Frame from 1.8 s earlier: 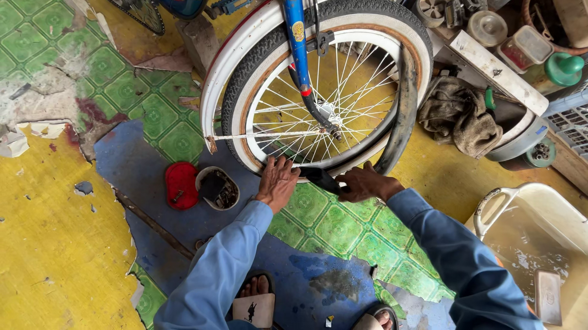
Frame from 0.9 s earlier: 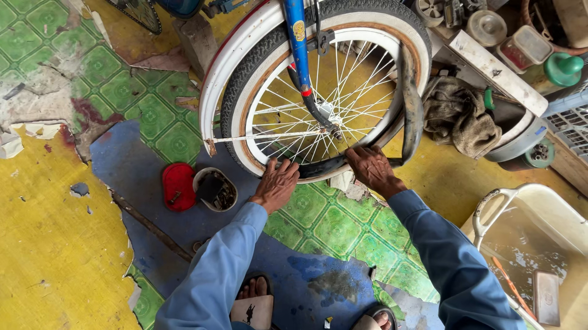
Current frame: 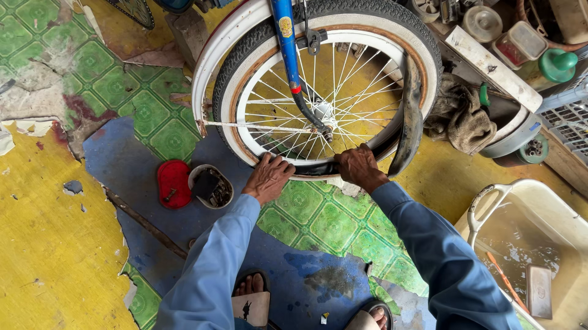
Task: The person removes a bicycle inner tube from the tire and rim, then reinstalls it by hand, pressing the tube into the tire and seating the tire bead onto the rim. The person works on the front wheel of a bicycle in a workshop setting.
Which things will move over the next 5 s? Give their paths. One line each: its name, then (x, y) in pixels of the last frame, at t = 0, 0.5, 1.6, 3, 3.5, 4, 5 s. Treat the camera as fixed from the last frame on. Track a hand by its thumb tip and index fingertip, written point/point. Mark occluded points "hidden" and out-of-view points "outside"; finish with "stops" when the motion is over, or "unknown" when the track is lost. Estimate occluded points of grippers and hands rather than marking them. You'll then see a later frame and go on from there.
black rubber inner tube: (400, 139) (399, 140) (404, 141) (393, 146) (385, 148) stops
left hand: (278, 179)/(288, 170) (283, 181)/(295, 165) (296, 184)/(305, 173) (287, 182)/(296, 174) (274, 180)/(279, 173) (275, 174)/(279, 171) (308, 184)/(312, 164)
right hand: (339, 165)/(339, 163) (334, 170)/(346, 161) (359, 158)/(354, 155) (416, 98)/(446, 71) (401, 106)/(428, 93) (415, 108)/(431, 102) (397, 136)/(428, 90)

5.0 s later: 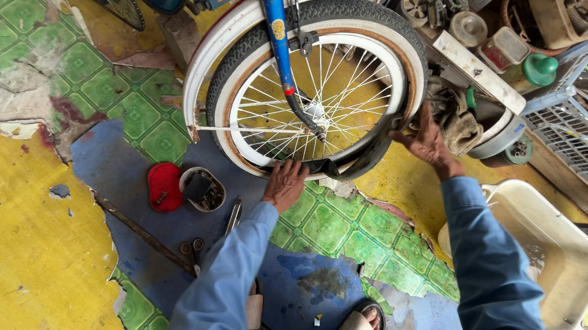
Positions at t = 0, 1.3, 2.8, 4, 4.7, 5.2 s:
black rubber inner tube: (372, 149) (363, 153) (358, 149) (361, 154) (360, 158) (357, 160)
left hand: (301, 186)/(304, 166) (303, 187)/(311, 179) (330, 166)/(323, 168) (335, 169)/(327, 171) (325, 178)/(323, 163) (323, 184)/(323, 174)
right hand: (388, 138)/(417, 93) (385, 136)/(406, 124) (358, 140)/(388, 131) (364, 153)/(395, 141) (368, 149)/(398, 137) (371, 151)/(406, 139)

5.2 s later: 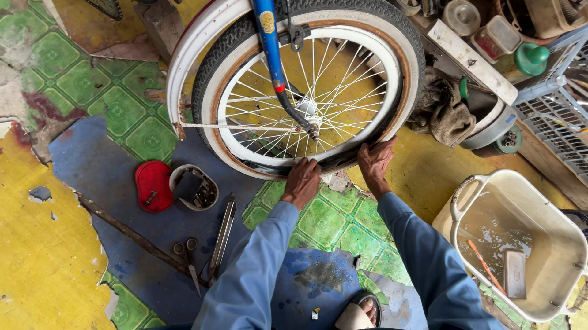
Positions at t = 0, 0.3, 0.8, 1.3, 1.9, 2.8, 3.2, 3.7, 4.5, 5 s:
black rubber inner tube: (351, 153) (353, 149) (348, 152) (349, 150) (353, 137) (366, 144) (366, 145) (368, 143) (357, 141) (357, 143)
left hand: (317, 178)/(317, 168) (308, 175)/(317, 158) (261, 174)/(263, 164) (264, 171)/(262, 162) (298, 177)/(304, 164) (291, 178)/(304, 165) (292, 180)/(306, 168) (296, 177)/(300, 168) (306, 176)/(314, 162) (315, 170)/(319, 158)
right hand: (364, 143)/(399, 130) (369, 138)/(388, 130) (364, 138)/(388, 124) (371, 136)/(392, 123) (340, 169)/(331, 151) (334, 171)/(329, 166) (335, 174)/(326, 167) (332, 170)/(324, 166) (379, 108)/(409, 78) (390, 111)/(418, 91)

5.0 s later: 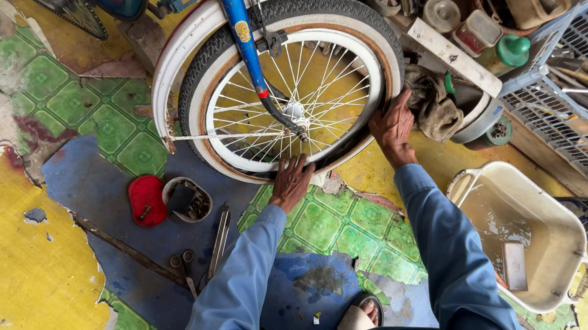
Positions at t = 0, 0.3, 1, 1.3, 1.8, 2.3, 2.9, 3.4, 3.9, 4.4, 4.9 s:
black rubber inner tube: (349, 144) (349, 145) (349, 144) (350, 145) (345, 146) (352, 131) (337, 155) (355, 139) stops
left hand: (310, 174)/(313, 162) (308, 179)/(309, 169) (297, 179)/(312, 165) (299, 181)/(312, 164) (298, 179)/(303, 169) (293, 184)/(295, 174) (276, 189)/(265, 182) (275, 190)/(268, 182) (270, 188)/(269, 182) (267, 183)/(268, 177) (259, 181)/(263, 175)
right hand: (379, 111)/(405, 89) (379, 110)/(397, 92) (376, 112)/(395, 93) (375, 114)/(397, 97) (377, 109)/(402, 84) (327, 173)/(325, 163) (337, 167)/(348, 145) (319, 183)/(312, 168) (319, 175)/(314, 168) (331, 168)/(329, 162) (335, 166)/(333, 163)

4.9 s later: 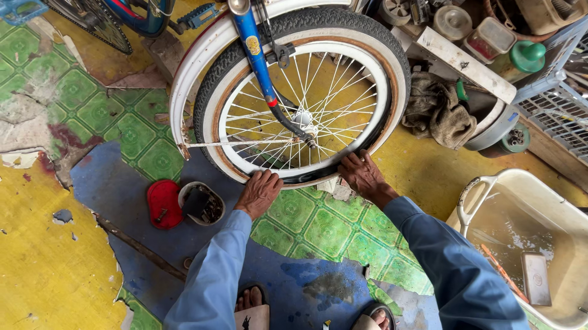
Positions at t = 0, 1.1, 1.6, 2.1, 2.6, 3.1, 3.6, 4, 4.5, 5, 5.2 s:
black rubber inner tube: (364, 145) (352, 155) (356, 143) stops
left hand: (270, 187)/(275, 181) (319, 189)/(321, 173) (317, 167)/(314, 156) (236, 90)/(225, 64) (238, 94)/(233, 62) (234, 82)/(202, 51) (228, 69)/(204, 45) (232, 63)/(210, 42) (230, 64)/(206, 42) stops
right hand: (346, 173)/(344, 170) (367, 140)/(378, 129) (382, 105)/(409, 92) (389, 83)/(404, 79) (274, 123)/(285, 97) (278, 116)/(284, 94) (239, 98)/(253, 89) (259, 145)/(258, 137) (236, 183)/(248, 167) (258, 188)/(261, 179) (249, 190)/(262, 171)

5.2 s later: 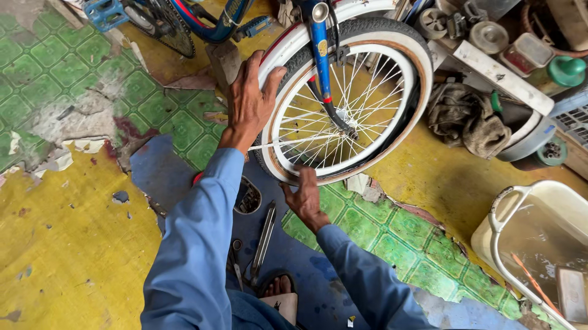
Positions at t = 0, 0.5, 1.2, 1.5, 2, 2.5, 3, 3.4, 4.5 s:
left hand: (280, 69)/(259, 50) (278, 74)/(257, 54) (279, 72)/(258, 52) (277, 71)/(256, 52) (280, 72)/(261, 50) (279, 73)/(259, 50) (275, 77)/(255, 51) (277, 80)/(256, 47) (282, 170)/(274, 156)
right hand: (282, 186)/(295, 169) (274, 183)/(281, 178) (264, 177)/(279, 167) (265, 179)/(274, 179) (289, 171)/(290, 157) (292, 126)/(287, 118) (298, 138)/(292, 127) (334, 190)/(334, 175) (305, 190)/(305, 181)

